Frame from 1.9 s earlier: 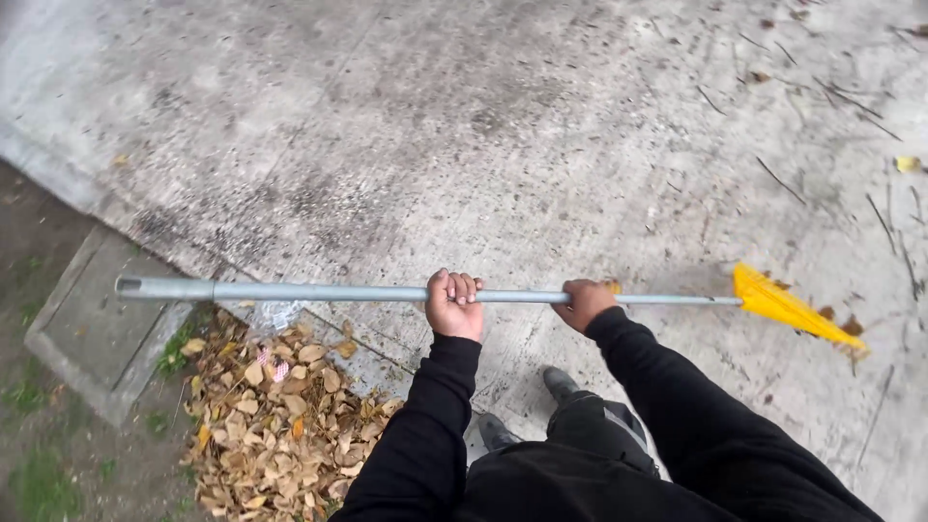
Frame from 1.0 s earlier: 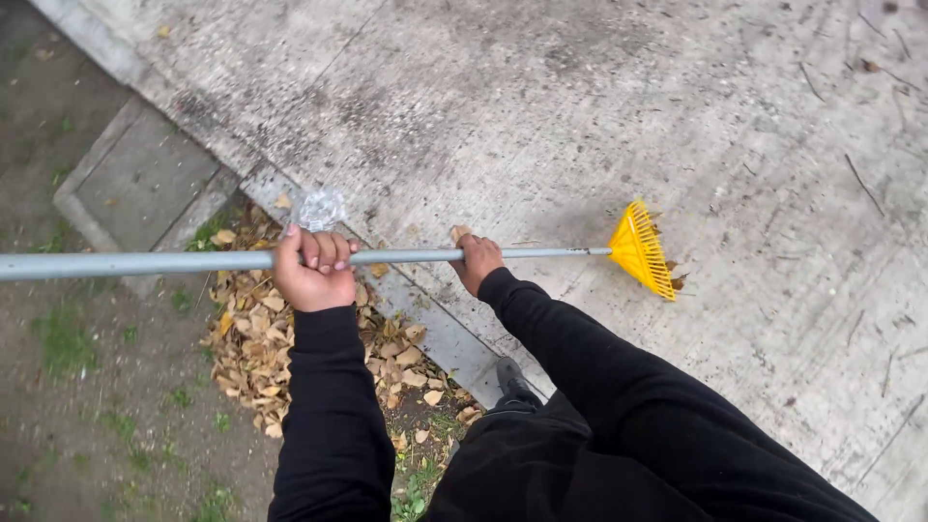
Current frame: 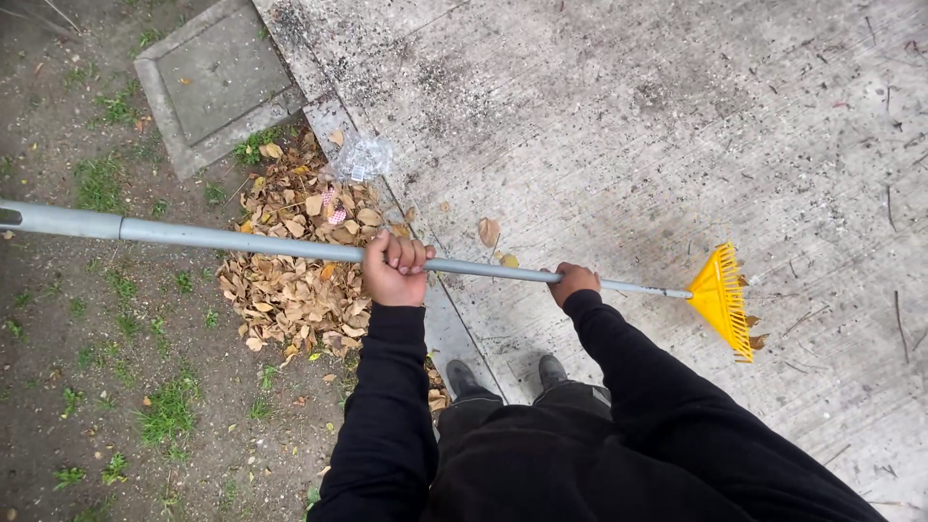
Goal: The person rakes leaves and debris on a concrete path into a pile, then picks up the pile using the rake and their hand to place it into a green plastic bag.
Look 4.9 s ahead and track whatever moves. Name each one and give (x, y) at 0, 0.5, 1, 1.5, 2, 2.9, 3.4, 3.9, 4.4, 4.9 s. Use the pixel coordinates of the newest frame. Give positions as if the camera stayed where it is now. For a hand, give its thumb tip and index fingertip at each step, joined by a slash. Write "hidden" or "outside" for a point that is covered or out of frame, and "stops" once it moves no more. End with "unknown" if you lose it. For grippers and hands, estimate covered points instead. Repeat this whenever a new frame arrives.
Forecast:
yellow rake with grey handle: (689, 294) (479, 266) (218, 257) (223, 129) (149, 150) (321, 219) (169, 216) (218, 108) outside outside
crumpled clear plastic wrapper: (362, 158) (362, 158) (362, 158) (362, 158) (115, 150) (326, 187) stops
left hand: (380, 230)/(388, 261) (150, 241)/(166, 274) outside outside outside outside/(23, 286) outside outside/(6, 180) outside outside
right hand: (539, 272)/(557, 282) (392, 264)/(408, 270) (185, 309)/(197, 305) (234, 224)/(231, 219) (153, 260)/(178, 254) (254, 267)/(270, 267) (129, 281)/(151, 275) (205, 191)/(208, 179) (269, 34)/(295, 44) outside

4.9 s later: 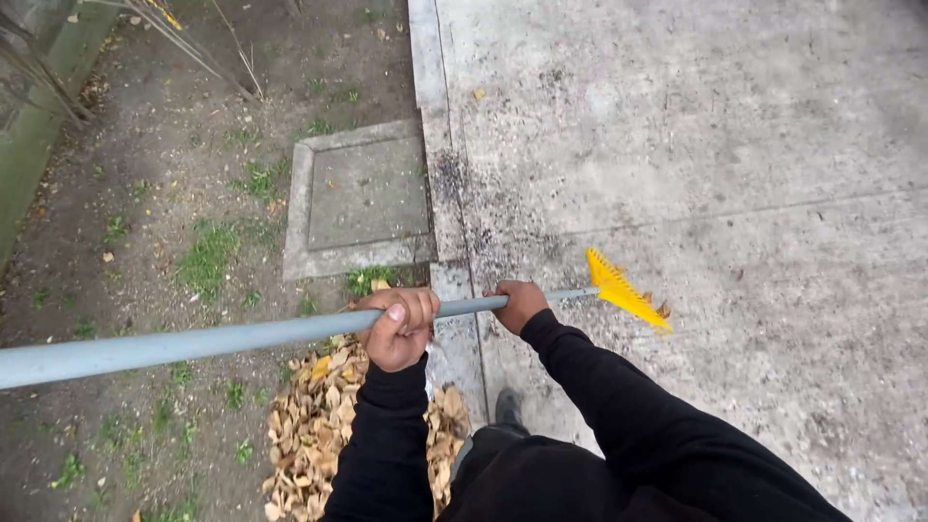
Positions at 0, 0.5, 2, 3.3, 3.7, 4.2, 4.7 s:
yellow rake with grey handle: (597, 291) (556, 109) outside outside outside outside outside
left hand: (396, 306)/(397, 326) (383, 73)/(385, 101) outside outside outside outside outside
right hand: (483, 290)/(504, 302) (467, 147)/(482, 156) outside outside outside outside outside

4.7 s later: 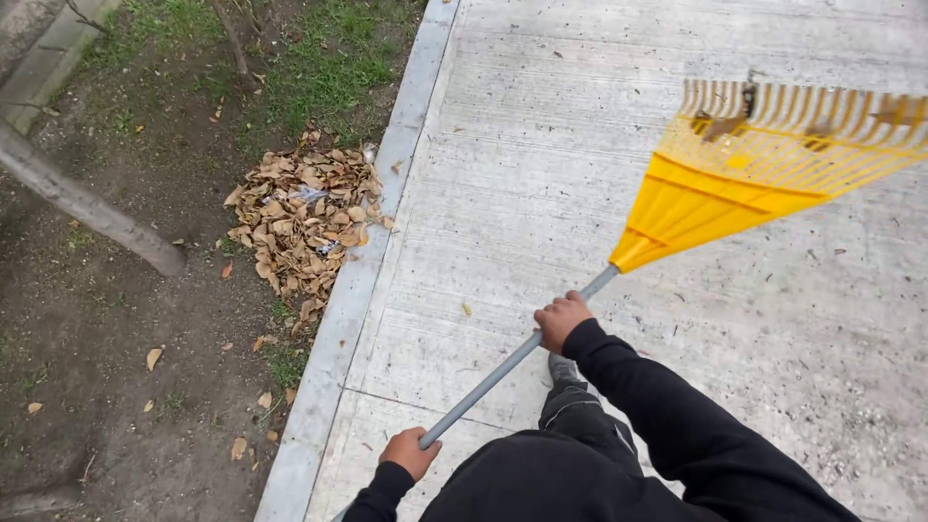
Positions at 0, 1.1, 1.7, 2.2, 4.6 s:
yellow rake with grey handle: (615, 268) (492, 35) outside outside outside
left hand: (442, 443)/(429, 450) (497, 103)/(493, 121) (509, 26)/(511, 40) outside/(487, 7) outside
right hand: (538, 332)/(547, 326) outside outside outside outside

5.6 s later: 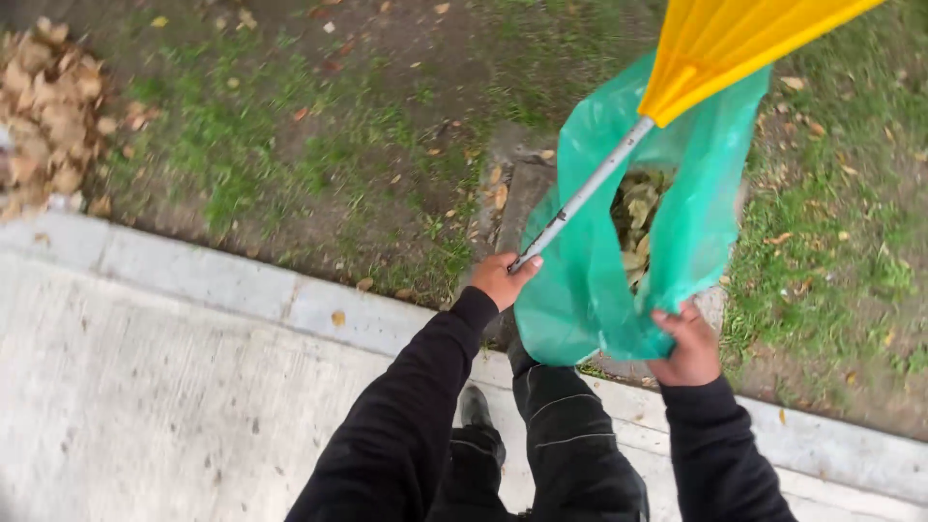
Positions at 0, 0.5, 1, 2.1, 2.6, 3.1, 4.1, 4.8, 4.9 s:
yellow rake with grey handle: (648, 120) (503, 273) (345, 506) outside outside outside outside outside outside
green plastic bag: (638, 225) (440, 415) outside outside outside outside outside outside outside
left hand: (539, 263)/(517, 277) (449, 420)/(436, 426) outside outside outside outside outside outside outside
right hand: (653, 322)/(653, 305) (533, 429)/(507, 402) outside outside outside outside outside outside outside

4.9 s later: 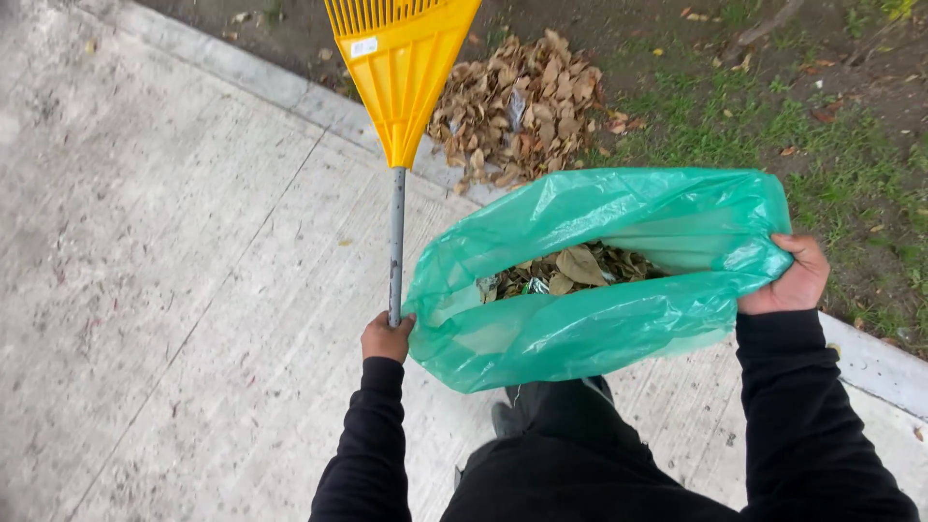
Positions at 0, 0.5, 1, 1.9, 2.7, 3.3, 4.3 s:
yellow rake with grey handle: (399, 167) (396, 52) (441, 5) (506, 78) (475, 124) (550, 116) (506, 51)
green plastic bag: (592, 276) (679, 151) (748, 53) (635, 136) (634, 153) (637, 98) (620, 109)
left hand: (414, 313)/(401, 322) (381, 176)/(369, 190) (406, 104)/(393, 117) (461, 128)/(448, 132) (415, 137)/(412, 136) (481, 131)/(475, 129) (467, 102)/(461, 98)

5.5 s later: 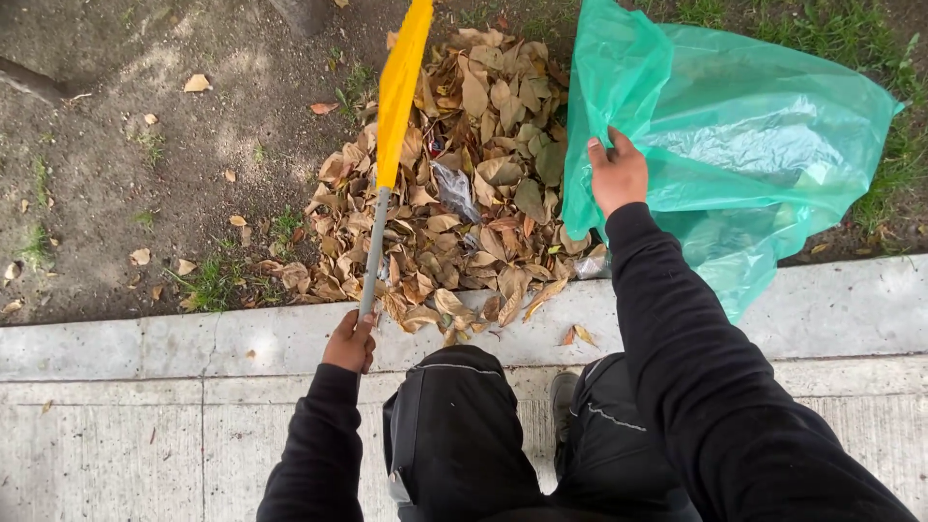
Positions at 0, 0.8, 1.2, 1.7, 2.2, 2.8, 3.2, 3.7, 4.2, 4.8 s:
yellow rake with grey handle: (384, 187) (407, 220) (403, 215) (421, 167) (447, 252) (443, 141) (428, 87) (489, 171) (463, 165) (476, 227)
pile of dry brown leaves: (450, 196) (448, 198) (458, 200) (453, 194) (442, 223) (460, 197) (466, 179) (459, 195) (461, 202) (448, 209)
left hand: (370, 317)/(375, 316) (391, 330)/(395, 354) (382, 341)/(385, 363) (408, 270)/(408, 293) (377, 361)/(378, 386) (418, 259)/(417, 267) (412, 196)/(402, 197) (447, 256)/(437, 256) (415, 272)/(407, 278) (425, 310)/(425, 328)
right hand: (593, 143)/(611, 130) (639, 146)/(645, 153) (629, 145)/(640, 151) (638, 143)/(652, 146) (633, 162)/(658, 135) (609, 162)/(635, 134) (631, 160)/(636, 139) (632, 147)/(669, 122) (634, 153)/(677, 123) (645, 162)/(683, 127)

